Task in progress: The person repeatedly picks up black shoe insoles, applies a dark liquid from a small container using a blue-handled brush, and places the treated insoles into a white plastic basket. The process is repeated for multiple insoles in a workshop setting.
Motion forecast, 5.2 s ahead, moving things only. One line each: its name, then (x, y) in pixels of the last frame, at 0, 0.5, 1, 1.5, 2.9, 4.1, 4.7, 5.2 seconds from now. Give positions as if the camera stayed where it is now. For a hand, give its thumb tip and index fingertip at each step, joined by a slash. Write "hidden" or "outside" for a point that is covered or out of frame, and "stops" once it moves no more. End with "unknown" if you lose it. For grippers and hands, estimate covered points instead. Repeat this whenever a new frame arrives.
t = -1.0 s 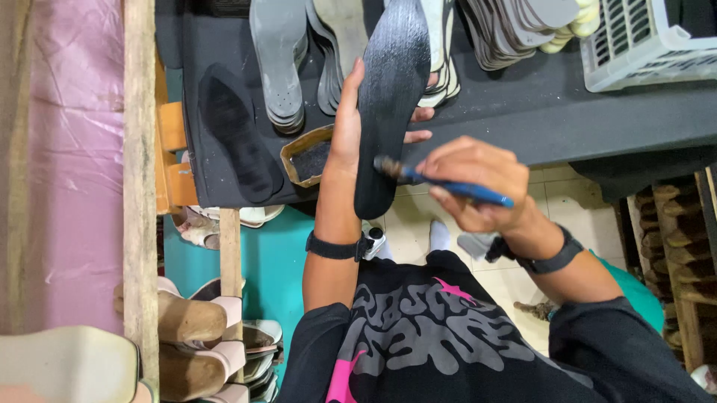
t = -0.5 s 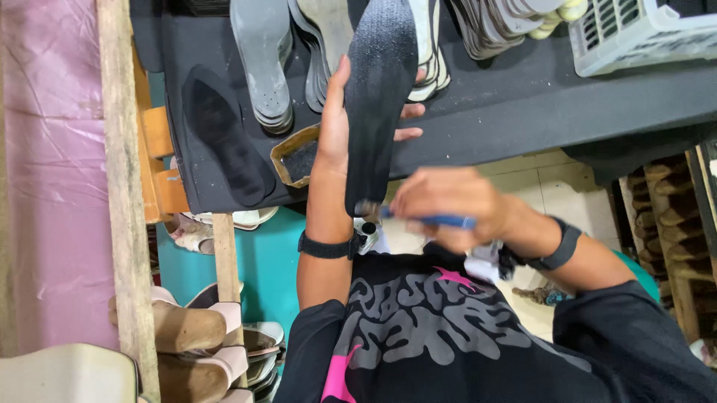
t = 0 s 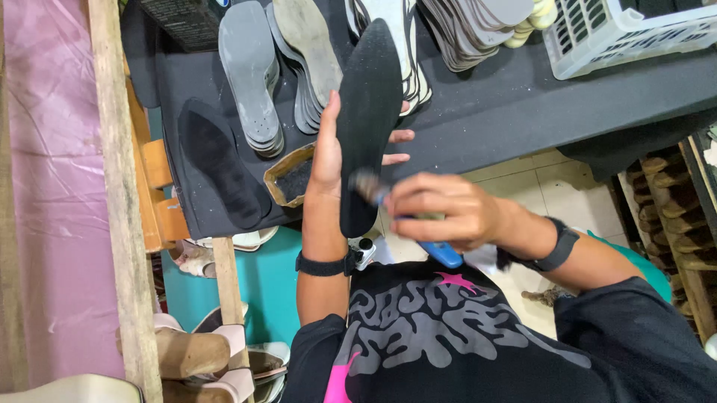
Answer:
black pointed insole: (367, 121) (378, 120) (384, 146) (371, 147) (391, 149) (237, 198) (204, 201) (280, 149)
blue-handled brush: (406, 218) (437, 166) (468, 159) (421, 212) (435, 193) (341, 149) (281, 174) hidden
left hand: (330, 91)/(391, 87) (341, 89)/(402, 88) (351, 110)/(413, 119) (336, 117)/(396, 120) (350, 121)/(413, 125) (184, 195)/(238, 157) (154, 199)/(203, 165) (230, 135)/(294, 114)
right hand: (407, 227)/(400, 221) (431, 176)/(433, 168) (451, 164)/(461, 152) (416, 222)/(416, 214) (428, 208)/(424, 196) (343, 156)/(341, 146) (311, 194)/(278, 189) (364, 153)/(347, 137)

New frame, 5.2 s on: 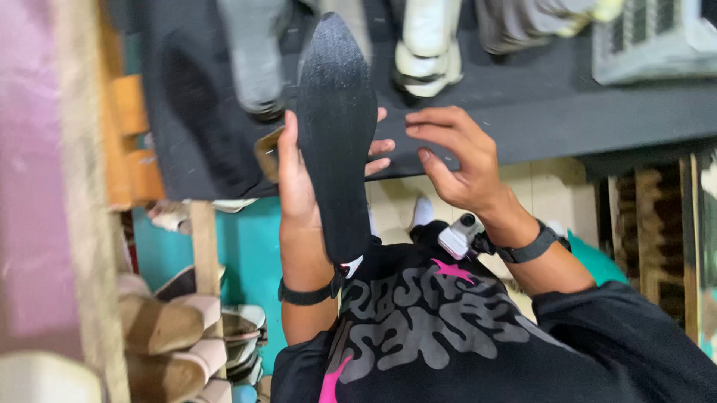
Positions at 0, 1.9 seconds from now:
black pointed insole: (337, 134) outside
left hand: (287, 113)/(358, 95) (595, 55)/(586, 49)
right hand: (428, 151)/(416, 132) outside

